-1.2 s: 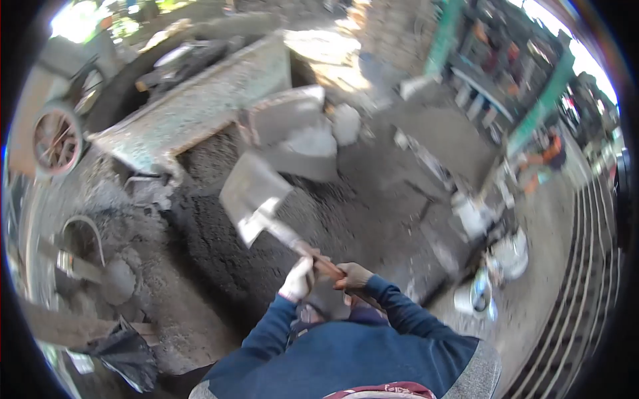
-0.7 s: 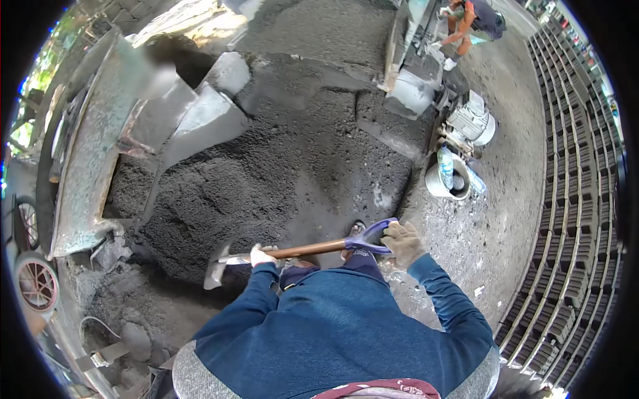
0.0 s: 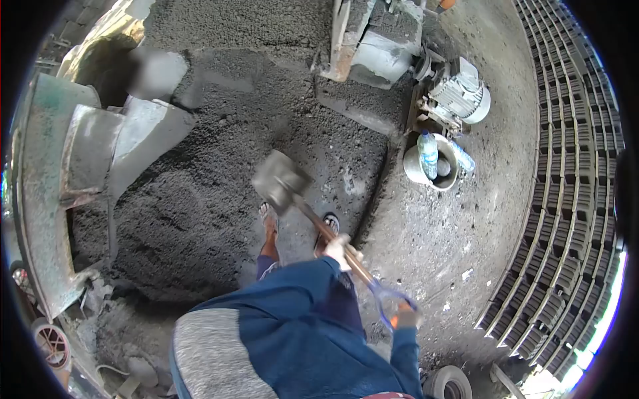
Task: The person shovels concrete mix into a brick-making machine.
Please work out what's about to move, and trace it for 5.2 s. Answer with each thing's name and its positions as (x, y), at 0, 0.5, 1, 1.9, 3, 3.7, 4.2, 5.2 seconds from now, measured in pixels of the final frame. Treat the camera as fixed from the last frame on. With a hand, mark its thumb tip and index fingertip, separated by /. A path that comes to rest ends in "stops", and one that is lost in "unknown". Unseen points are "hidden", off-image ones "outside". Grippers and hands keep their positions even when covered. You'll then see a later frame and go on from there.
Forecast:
shovel with wooden shaft and purple grip: (321, 227) (281, 168) (252, 219) (297, 239) (281, 229) (283, 256) (249, 273) (228, 286)
clear plastic water bottle with blue label: (428, 156) (428, 156) (428, 156) (428, 156) (422, 148) (435, 156) (352, 152) (261, 125)
left hand: (348, 236)/(351, 245) (284, 153)/(283, 157) (254, 204)/(260, 208) (280, 211)/(285, 219) (293, 208)/(295, 212) (288, 237)/(294, 233) (253, 254)/(258, 255) (233, 283)/(238, 285)
right hand: (413, 304)/(405, 298) (315, 207)/(320, 205) (340, 292)/(346, 281) (410, 273)/(411, 277) (438, 161)/(446, 152) (461, 150)/(453, 144) (354, 135)/(353, 139) (214, 131)/(242, 111)

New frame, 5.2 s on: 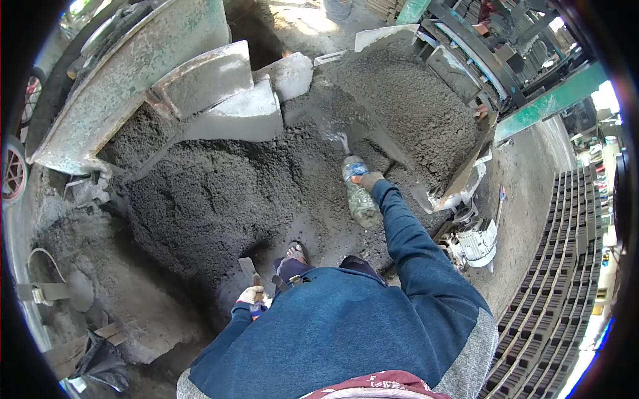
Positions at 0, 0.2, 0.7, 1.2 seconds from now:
clear plastic water bottle with blue label: (360, 192) (349, 201) (358, 204) (397, 214)
right hand: (351, 179)/(367, 178) (337, 194)/(353, 185) (346, 194)/(362, 188) (387, 202)/(397, 196)

